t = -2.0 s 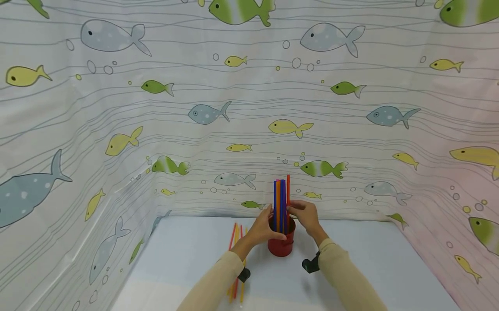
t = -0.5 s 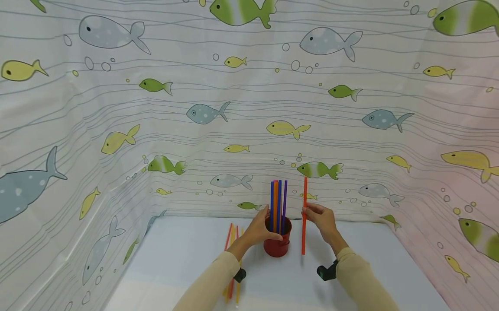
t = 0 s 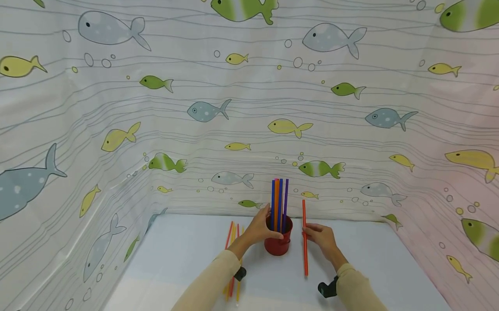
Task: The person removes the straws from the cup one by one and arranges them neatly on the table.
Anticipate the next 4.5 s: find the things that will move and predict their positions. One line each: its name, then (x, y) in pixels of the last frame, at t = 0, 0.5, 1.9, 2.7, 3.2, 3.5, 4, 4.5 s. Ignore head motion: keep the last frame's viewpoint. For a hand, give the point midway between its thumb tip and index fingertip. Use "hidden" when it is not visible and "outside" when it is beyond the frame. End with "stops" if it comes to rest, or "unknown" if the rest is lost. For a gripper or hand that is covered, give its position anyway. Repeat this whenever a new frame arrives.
red straw: (305, 238) (305, 247) (303, 255) stops
right hand: (300, 228) (299, 237) (297, 245) (297, 247) (297, 247) (296, 248) (296, 249) (298, 239)

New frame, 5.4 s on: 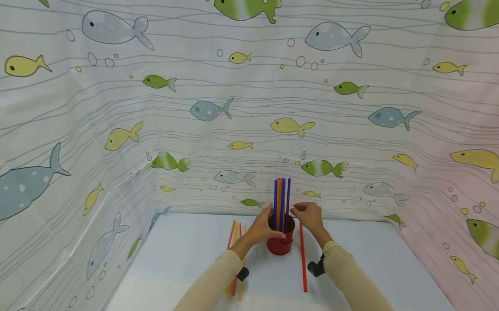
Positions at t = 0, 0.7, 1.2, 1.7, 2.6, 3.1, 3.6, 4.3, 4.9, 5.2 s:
purple straw: (288, 206) (286, 205) (286, 205) (288, 201) (305, 191) (315, 204) (316, 231) (312, 249) (311, 254) (309, 255)
right hand: (288, 209) (283, 209) (282, 209) (284, 203) (302, 184) (312, 198) (313, 222) (309, 240) (306, 246) (306, 247)

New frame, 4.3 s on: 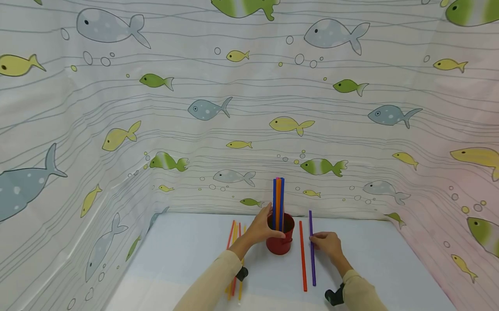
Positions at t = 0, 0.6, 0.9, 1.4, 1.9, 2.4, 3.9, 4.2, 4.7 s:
right hand: (308, 239) (306, 245) (306, 245) (306, 245) (304, 227) (291, 209) (278, 211) (278, 211) (282, 203)

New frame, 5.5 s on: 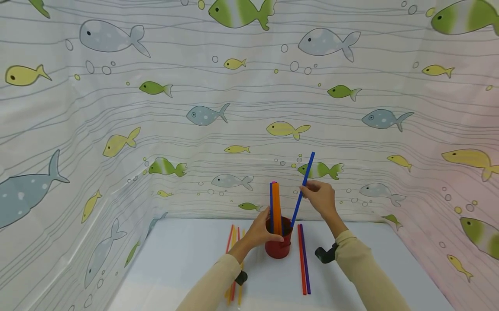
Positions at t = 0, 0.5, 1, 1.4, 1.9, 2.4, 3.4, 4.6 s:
blue straw: (302, 191) (310, 210) (310, 232) (311, 246) (311, 253) (307, 258) stops
right hand: (298, 186) (306, 204) (306, 225) (308, 238) (307, 246) (306, 249) (300, 229) (277, 212)

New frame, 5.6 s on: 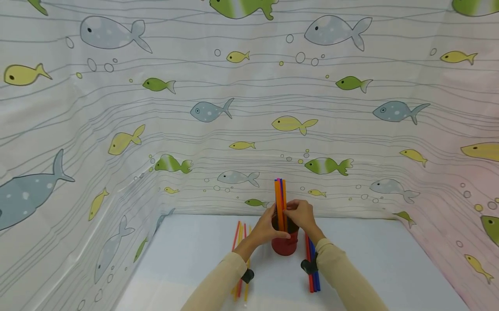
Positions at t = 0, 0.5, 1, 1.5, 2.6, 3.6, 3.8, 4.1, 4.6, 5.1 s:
orange straw: (285, 206) (287, 206) (287, 206) (290, 202) (319, 189) (321, 237) (321, 243) (320, 249) (320, 253) (317, 255)
right hand: (281, 210) (282, 209) (283, 207) (286, 200) (315, 181) (316, 226) (316, 232) (316, 239) (315, 242) (314, 244)

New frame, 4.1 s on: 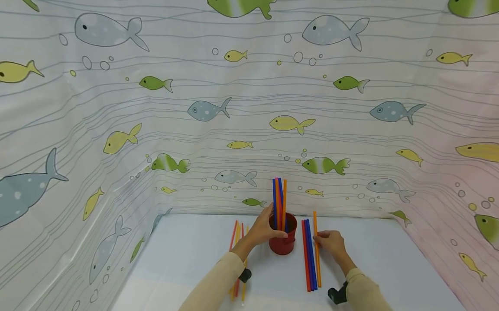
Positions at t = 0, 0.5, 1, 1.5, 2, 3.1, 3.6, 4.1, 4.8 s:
right hand: (313, 238) (312, 242) (311, 243) (311, 243) (309, 225) (287, 206) (281, 206) (280, 207) (282, 202)

